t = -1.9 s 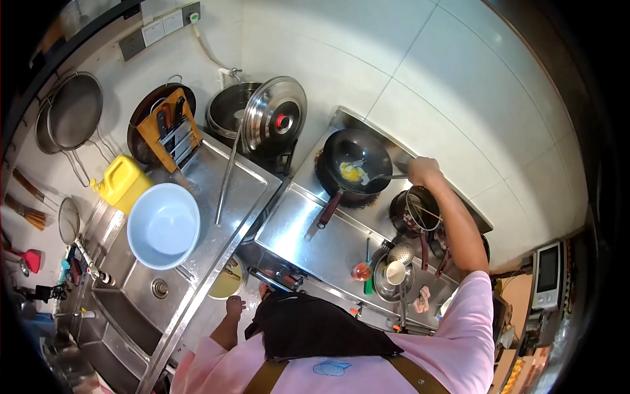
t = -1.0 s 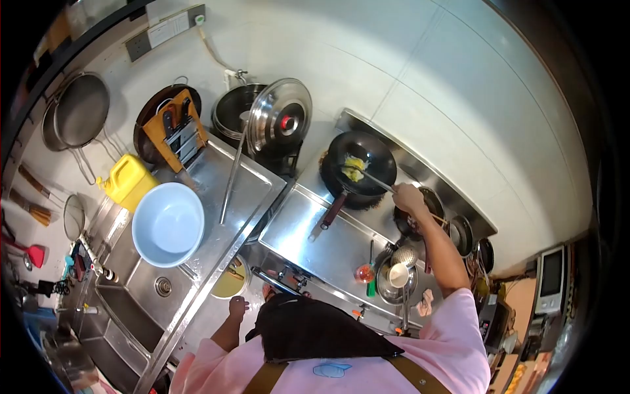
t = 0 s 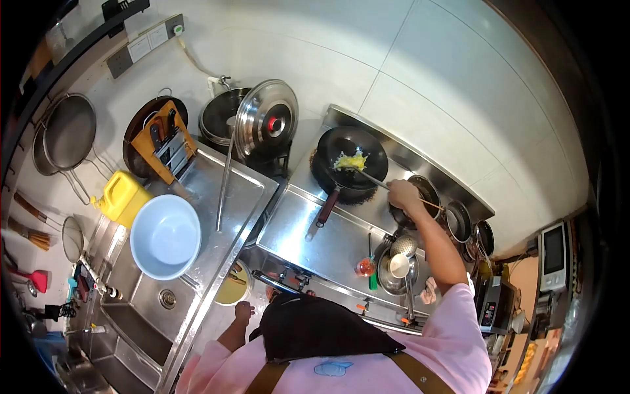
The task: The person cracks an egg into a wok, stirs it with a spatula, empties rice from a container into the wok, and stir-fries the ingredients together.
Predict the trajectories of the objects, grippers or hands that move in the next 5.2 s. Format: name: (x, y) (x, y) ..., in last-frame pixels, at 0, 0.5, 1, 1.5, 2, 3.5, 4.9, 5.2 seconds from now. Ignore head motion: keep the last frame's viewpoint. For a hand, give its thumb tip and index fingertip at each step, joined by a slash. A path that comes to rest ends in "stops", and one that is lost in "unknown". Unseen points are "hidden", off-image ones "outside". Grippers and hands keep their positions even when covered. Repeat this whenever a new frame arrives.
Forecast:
long metal spatula: (372, 178) (396, 175) (377, 159) (378, 173) (381, 175) (355, 180) (371, 173) (369, 183)
left hand: (248, 300)/(250, 301) (248, 300)/(250, 301) (249, 302)/(250, 301) (281, 284)/(281, 281) (299, 284)/(299, 284) (296, 288)/(296, 288) stops
right hand: (393, 192)/(391, 188) (418, 173)/(418, 178) (400, 160)/(403, 165) (394, 184)/(395, 185) (395, 193)/(397, 195) (370, 203)/(373, 202) (382, 197)/(384, 197) (381, 202)/(382, 199)

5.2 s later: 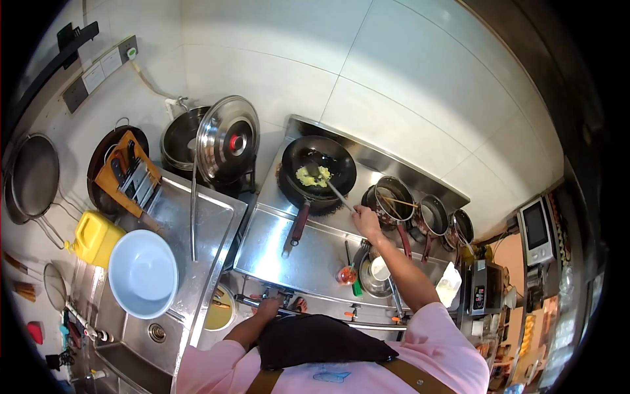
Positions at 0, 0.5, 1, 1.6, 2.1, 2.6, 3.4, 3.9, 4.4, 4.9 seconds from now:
long metal spatula: (339, 194) (366, 183) (338, 163) (345, 171) (335, 185) (344, 190) (345, 185) (335, 200) (341, 195) (336, 203)
right hand: (353, 212)/(354, 208) (390, 186)/(393, 191) (361, 171)/(364, 170) (363, 187)/(366, 186) (363, 198)/(360, 194) (372, 205)/(367, 199) (364, 210)/(361, 203) (358, 224)/(356, 216) (350, 219)/(350, 211) (359, 223)/(356, 217)

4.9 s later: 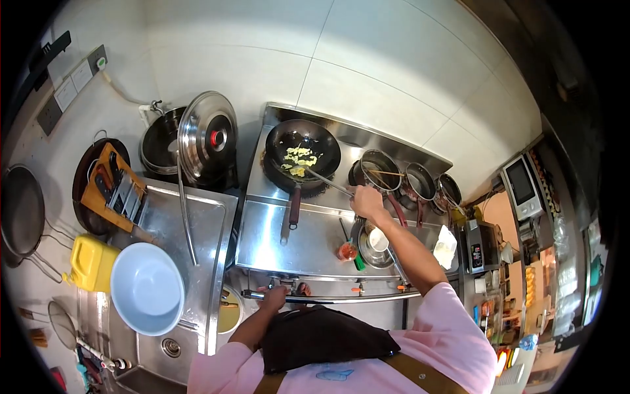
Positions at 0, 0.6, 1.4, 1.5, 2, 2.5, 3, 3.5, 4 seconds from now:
long metal spatula: (328, 181) (330, 187) (328, 194) (328, 194) (328, 194) (328, 194) (328, 194) (325, 185) (351, 174)
white clamshell food container: (445, 247) (445, 247) (453, 247) (453, 247) (447, 250) (458, 263) (432, 227) (294, 192) (304, 116)
left hand: (286, 292)/(285, 293) (289, 292)/(288, 291) (343, 294)/(337, 295) (347, 293)/(339, 292) (382, 283)/(379, 281) (421, 283)/(420, 283) (413, 243)/(412, 242) (276, 208)/(279, 201) (302, 132)/(290, 129)
right hand: (354, 197)/(351, 191) (344, 213)/(344, 207) (443, 263)/(441, 262) (444, 261)/(442, 261) (443, 267)/(441, 265) (450, 285)/(449, 283) (433, 253)/(427, 249) (337, 205)/(335, 201) (361, 202)/(360, 207)

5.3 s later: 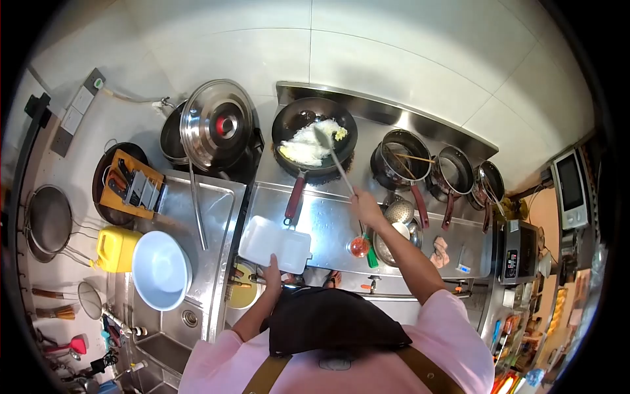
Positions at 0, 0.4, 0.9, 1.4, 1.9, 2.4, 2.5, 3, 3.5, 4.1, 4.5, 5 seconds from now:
long metal spatula: (339, 165) (328, 152) (316, 173) (325, 169) (332, 165) (328, 153) (323, 162) (340, 154) (332, 153) (343, 142) (321, 150) (347, 169)
white clamshell food container: (275, 244) (281, 242) (293, 242) (298, 246) stops
left hand: (270, 254)/(277, 255) (287, 252)/(293, 262) (304, 258)/(306, 265) (292, 254)/(293, 260) (278, 228)/(281, 228) (279, 236)/(282, 235) (278, 236)/(281, 236) (280, 235)/(283, 234) (278, 235)/(281, 234) (308, 201)/(305, 200) (312, 201)/(308, 200) (317, 207)/(313, 213)
right hand: (350, 198)/(352, 196) (334, 181)/(334, 178) (340, 203)/(340, 197) (344, 200)/(345, 194) (352, 201)/(352, 196) (340, 188)/(341, 185) (343, 191)/(343, 187) (348, 192)/(350, 186) (342, 186)/(342, 184) (341, 150)/(341, 151) (345, 163)/(337, 155) (382, 198)/(374, 183)

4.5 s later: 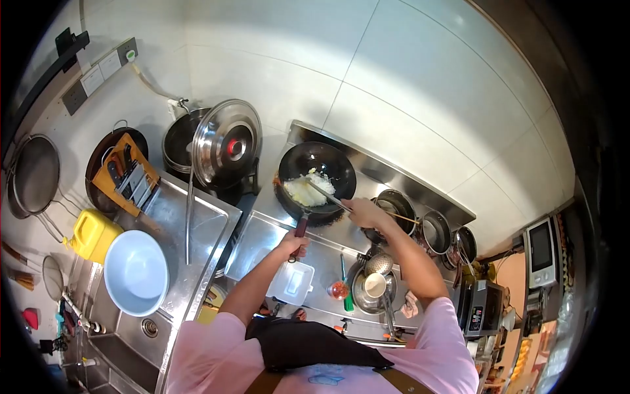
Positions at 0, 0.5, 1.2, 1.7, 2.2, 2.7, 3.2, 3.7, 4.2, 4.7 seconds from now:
long metal spatula: (330, 196) (354, 219) (347, 221) (335, 195) (345, 213) (338, 196) (347, 203) (329, 187) (332, 190) (362, 186)
left hand: (309, 240)/(305, 239) (316, 247)/(311, 252) (312, 249)/(308, 250) (309, 243)/(305, 242) stops
right hand: (353, 213)/(346, 205) (381, 248)/(376, 234) (374, 249)/(373, 243) (343, 230)/(344, 228) (355, 244)/(354, 239) (341, 229)/(342, 225) (365, 232)/(365, 225) (351, 209)/(351, 206) (362, 202)/(360, 196) (379, 193)/(382, 200)

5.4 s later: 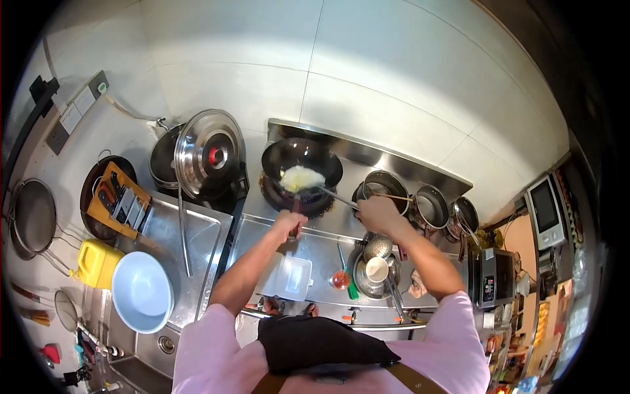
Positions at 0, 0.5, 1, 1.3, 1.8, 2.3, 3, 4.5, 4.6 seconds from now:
long metal spatula: (339, 198) (324, 210) (319, 194) (327, 199) (316, 190) (320, 193) (314, 188) (306, 198) (317, 192)
left hand: (306, 220)/(301, 226) (303, 235)/(299, 237) (300, 237)/(297, 236) (301, 238)/(296, 236) (301, 238)/(297, 236) (300, 238)/(296, 236) (300, 237)/(297, 235) (304, 237)/(299, 238) (303, 238)/(298, 241)
right hand: (367, 214)/(366, 213) (353, 233)/(353, 229) (339, 220)/(340, 217) (344, 232)/(345, 229) (329, 219)/(329, 217) (333, 220)/(331, 214) (345, 210)/(341, 201) (327, 224)/(321, 228) (328, 221)/(323, 224)

